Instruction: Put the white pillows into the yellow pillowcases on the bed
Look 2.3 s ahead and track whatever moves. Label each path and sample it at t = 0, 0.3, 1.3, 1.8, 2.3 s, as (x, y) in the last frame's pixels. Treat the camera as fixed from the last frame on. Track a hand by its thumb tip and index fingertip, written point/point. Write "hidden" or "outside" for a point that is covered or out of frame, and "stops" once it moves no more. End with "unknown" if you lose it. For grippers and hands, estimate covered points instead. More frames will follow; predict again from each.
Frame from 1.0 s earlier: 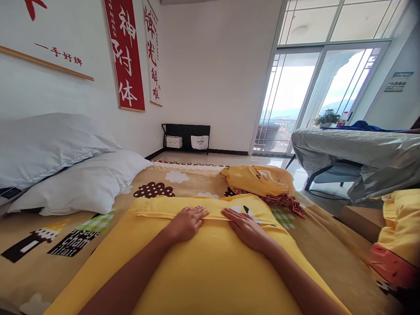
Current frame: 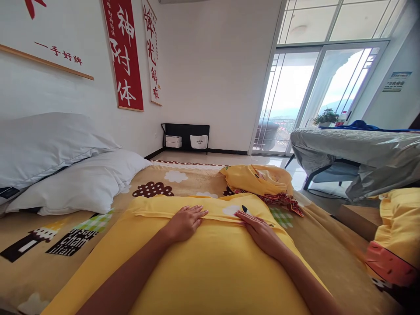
left hand: (201, 219)/(208, 212) (203, 219)/(209, 212) (145, 235)/(149, 216) stops
right hand: (244, 222)/(235, 213) (254, 224)/(243, 218) (279, 237)/(268, 229) (263, 235)/(254, 225) (276, 234)/(265, 227)

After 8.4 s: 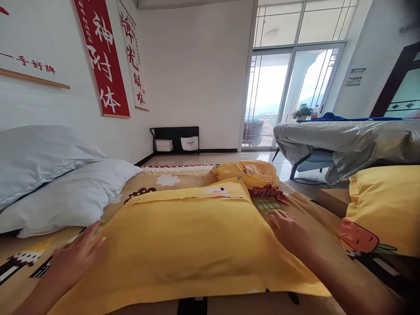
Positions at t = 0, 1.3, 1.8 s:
left hand: (99, 239)/(100, 224) (179, 212)/(179, 201) (179, 213)/(180, 202)
right hand: (271, 220)/(266, 216) (252, 211)/(254, 213) (218, 198)/(215, 195)

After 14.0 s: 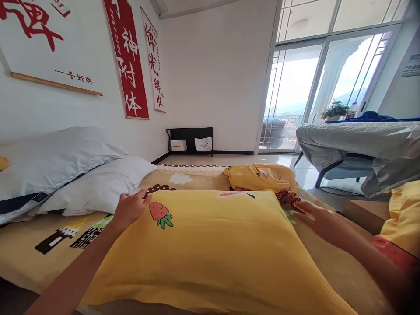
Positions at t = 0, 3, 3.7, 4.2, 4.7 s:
yellow pillow with carrot and rabbit print: (215, 247) (218, 231) (214, 233) (207, 242) (207, 242)
left hand: (150, 196)/(148, 195) (164, 194)/(164, 200) (157, 191)/(160, 194) (186, 231)/(193, 214) (183, 233)/(189, 215)
right hand: (273, 204)/(272, 200) (176, 259)/(165, 234) unknown

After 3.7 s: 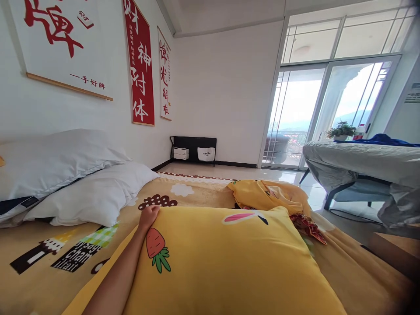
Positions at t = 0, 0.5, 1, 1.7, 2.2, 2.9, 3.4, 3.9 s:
yellow pillow with carrot and rabbit print: (220, 261) (214, 277) stops
left hand: (158, 204)/(160, 207) (189, 259)/(199, 238) (185, 261)/(194, 238) (174, 265)/(181, 241) (120, 302)/(120, 272) (159, 285)/(166, 254) (203, 275)/(208, 247) (208, 280)/(209, 248)

